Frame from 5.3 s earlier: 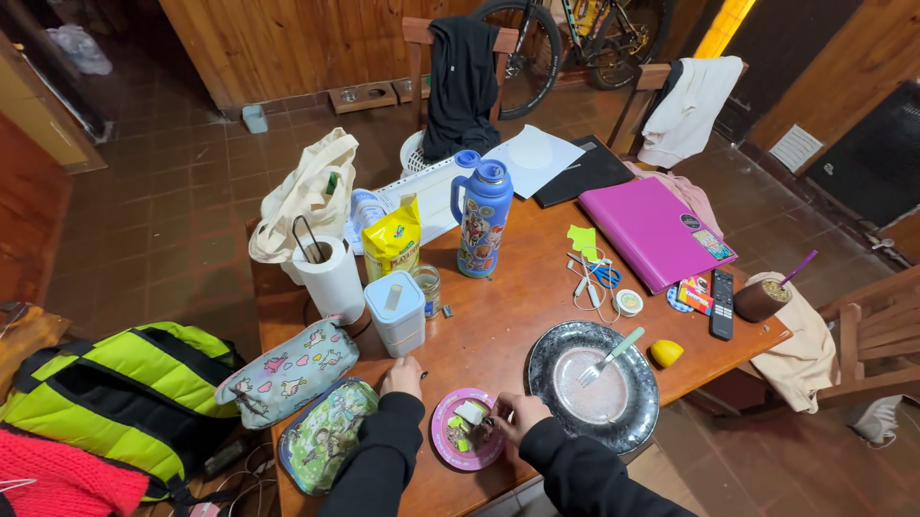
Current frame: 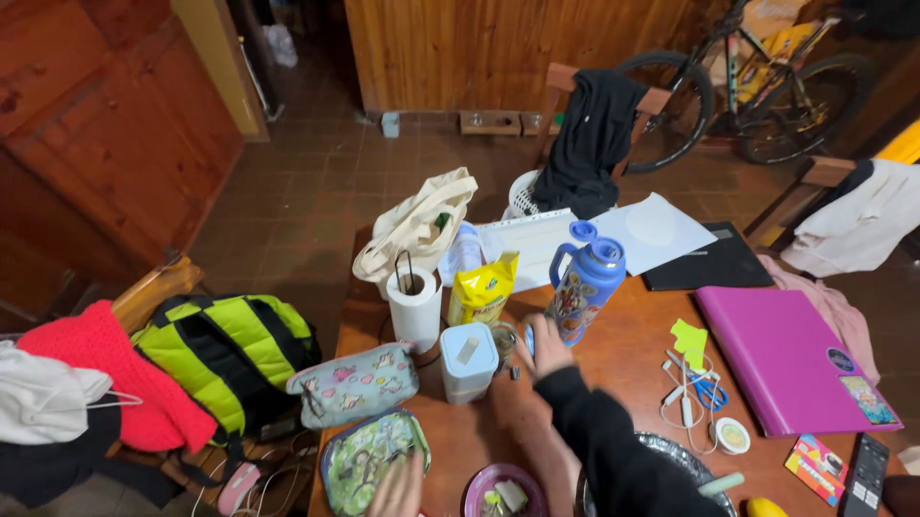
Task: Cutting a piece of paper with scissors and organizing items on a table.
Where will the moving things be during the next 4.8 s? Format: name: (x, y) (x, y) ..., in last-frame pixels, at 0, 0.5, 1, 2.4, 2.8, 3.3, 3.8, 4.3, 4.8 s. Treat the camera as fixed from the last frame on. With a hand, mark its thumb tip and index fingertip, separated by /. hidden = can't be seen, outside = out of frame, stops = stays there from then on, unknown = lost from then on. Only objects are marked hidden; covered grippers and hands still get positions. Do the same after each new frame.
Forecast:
unicorn print pencil case: (355, 385) (355, 385) (355, 385) (355, 385) (352, 388) (357, 381) (360, 391) (427, 372) (447, 328)
small glass jar: (502, 342) (497, 335) (519, 362) (525, 384) (540, 384) (546, 351) stops
blue and white checkered jar lid: (529, 340) (498, 325) (555, 351) (536, 370) (555, 367) (560, 345) stops
right hand: (514, 348)/(521, 333) (486, 339)/(486, 312) (531, 350)/(539, 326) (532, 368)/(541, 345) (560, 370)/(563, 341) (505, 375)/(503, 365) (508, 390)/(510, 381) (499, 359)/(490, 331) (500, 295)/(504, 290)

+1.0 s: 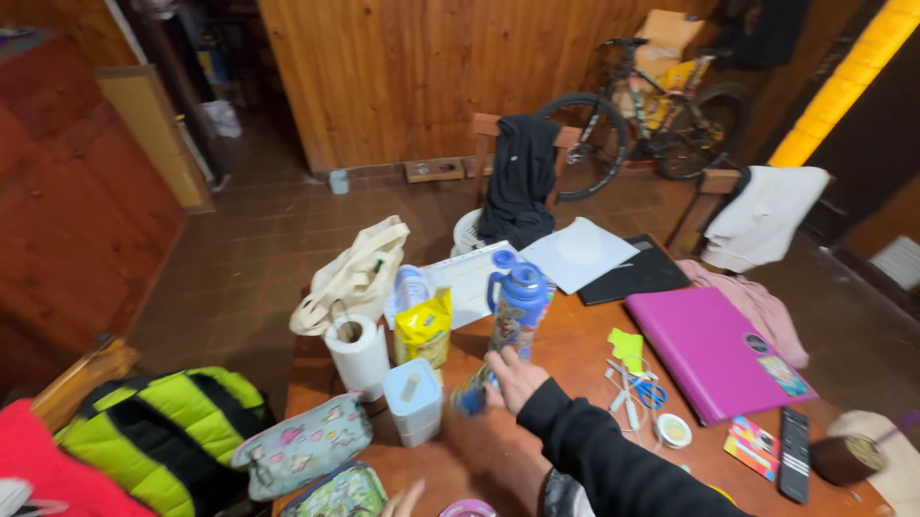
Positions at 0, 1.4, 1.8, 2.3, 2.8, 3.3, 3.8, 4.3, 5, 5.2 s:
unicorn print pencil case: (305, 447) (305, 447) (315, 451) (317, 443) (312, 453) (375, 422) (397, 374) (414, 371) (415, 373) (397, 367)
small glass jar: (469, 398) (471, 419) (488, 417) (479, 384) stops
blue and white checkered jar lid: (486, 382) (482, 403) (505, 398) (504, 375) stops
left hand: (429, 495)/(418, 461) (293, 433)/(296, 418) (265, 444)/(253, 439) (266, 432)/(265, 432) (262, 428)/(264, 433) (296, 382)/(301, 384) (342, 365)/(344, 365) (449, 327)/(443, 324) (395, 345)/(400, 341) (327, 356)/(332, 349)
right hand: (486, 384)/(491, 359) (494, 402)/(500, 377) (523, 400)/(522, 370) (475, 414)/(471, 404) (482, 429)/(483, 419) (449, 398)/(439, 371) (449, 334)/(453, 329) (461, 334)/(453, 317) (454, 341)/(469, 332) (468, 338)/(485, 331)

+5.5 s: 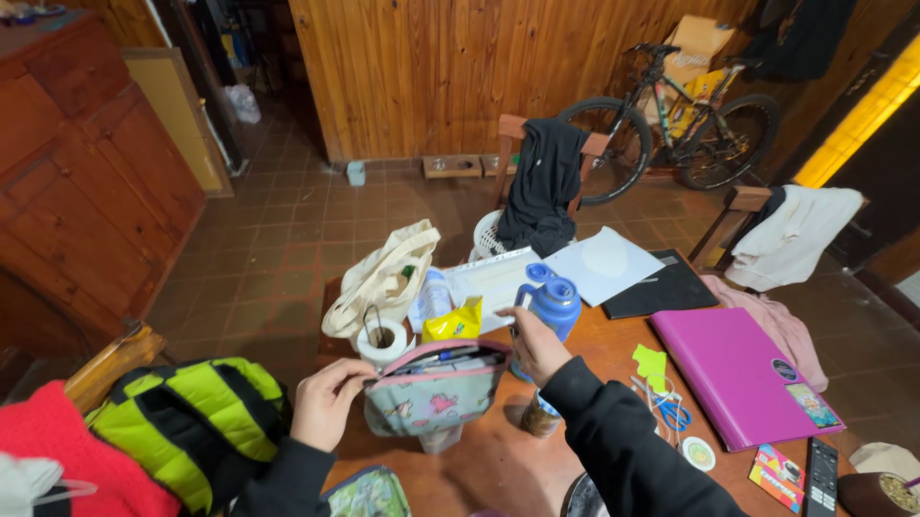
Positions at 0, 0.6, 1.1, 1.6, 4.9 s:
unicorn print pencil case: (436, 391) (422, 392) (460, 377) (408, 397) (438, 399)
lime green paper: (651, 366) (651, 366) (651, 366) (651, 366) (634, 350)
left hand: (363, 375)/(368, 370) (369, 388)/(376, 383) (383, 406)/(379, 371) (368, 386)/(362, 379) (416, 485)/(423, 470)
right hand: (518, 342)/(500, 317) (429, 391)/(414, 366) (381, 388)/(389, 380) (423, 355)/(433, 363) (631, 368)/(646, 354)

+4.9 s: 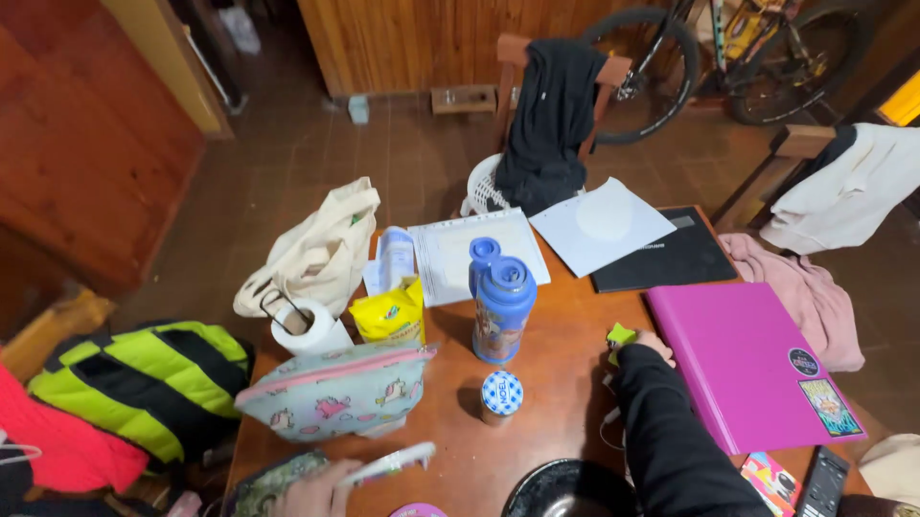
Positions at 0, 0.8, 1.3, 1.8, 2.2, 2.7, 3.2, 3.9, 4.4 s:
lime green paper: (621, 339) outside outside outside (430, 487) outside outside outside outside
blue-handled scissors: (642, 424) (642, 424) (650, 424) (627, 411) (671, 391) (607, 479) outside outside outside
striped multicolor pouch: (388, 464) (376, 488) stops
left hand: (347, 488)/(360, 471) outside/(414, 500) unknown
right hand: (617, 358)/(637, 343) outside (665, 435)/(667, 413) (635, 414)/(630, 396) (677, 388)/(668, 349) (598, 486)/(597, 471) outside outside outside

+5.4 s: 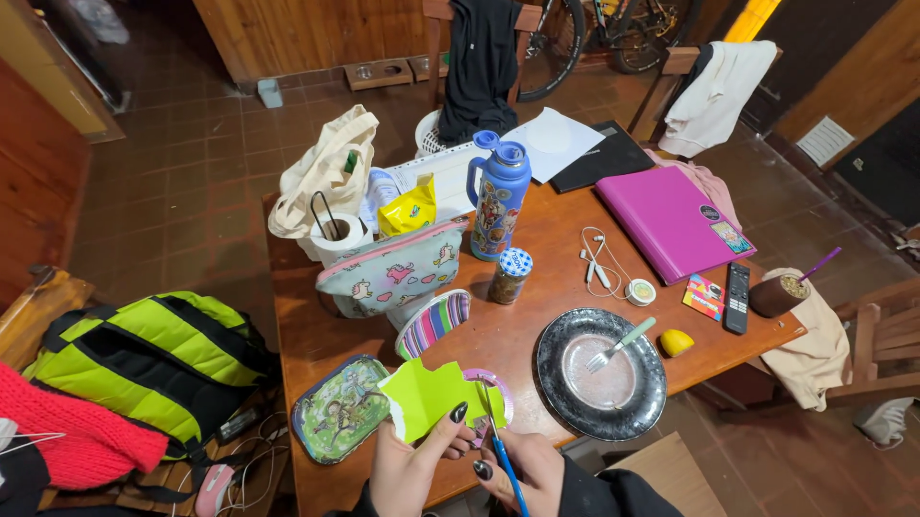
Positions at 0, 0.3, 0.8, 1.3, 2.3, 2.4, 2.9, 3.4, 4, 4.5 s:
lime green paper: (431, 398) (442, 400) (446, 394) (455, 400) (451, 316) (451, 309) (483, 280) stops
blue-handled scissors: (499, 447) (500, 451) (493, 440) (503, 398) (535, 317) (539, 328) (539, 343) (537, 343) (523, 342) (522, 339)
left hand: (453, 412)/(462, 410) (457, 414)/(468, 418) (456, 407)/(464, 411) (462, 410)/(472, 401) (459, 340)/(470, 335) (454, 333)/(464, 330) (483, 306)/(486, 310) (485, 304)/(490, 308) (481, 306)/(485, 308) (488, 313)/(491, 312)
right hand: (479, 471)/(497, 470) (476, 463)/(493, 462) (471, 445)/(482, 441) (503, 378)/(481, 416) (510, 332)/(505, 311) (525, 349)/(517, 339) (538, 378)/(545, 364) (530, 378)/(539, 365) (517, 382)/(533, 368) (514, 376)/(529, 361)

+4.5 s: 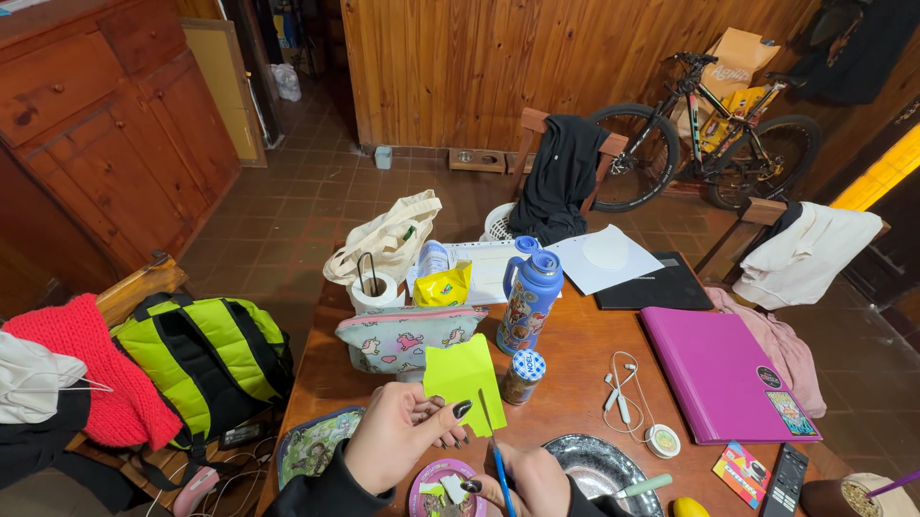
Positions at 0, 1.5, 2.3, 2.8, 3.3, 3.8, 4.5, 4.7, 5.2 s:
lime green paper: (464, 382) (468, 387) (471, 389) (471, 395) (470, 404) (467, 412) (437, 380) (430, 379) (429, 391)
blue-handled scissors: (496, 449) (497, 433) (499, 433) (500, 441) (498, 444) (494, 438) (475, 405) (478, 405) (487, 433)
left hand: (458, 411)/(465, 411) (462, 413)/(468, 415) (470, 376)/(471, 377) (471, 381)/(469, 380) (470, 392)/(468, 392) (470, 399)/(470, 395) (436, 372)/(441, 372) (426, 369)/(427, 374) (428, 380)/(428, 385)
right hand: (473, 486)/(498, 477) (472, 460)/(476, 435) (473, 460)/(477, 432) (474, 462)/(476, 433) (471, 471)/(475, 439) (472, 472)/(473, 441) (453, 414)/(457, 406) (456, 414)/(470, 417) (471, 437)/(487, 456)

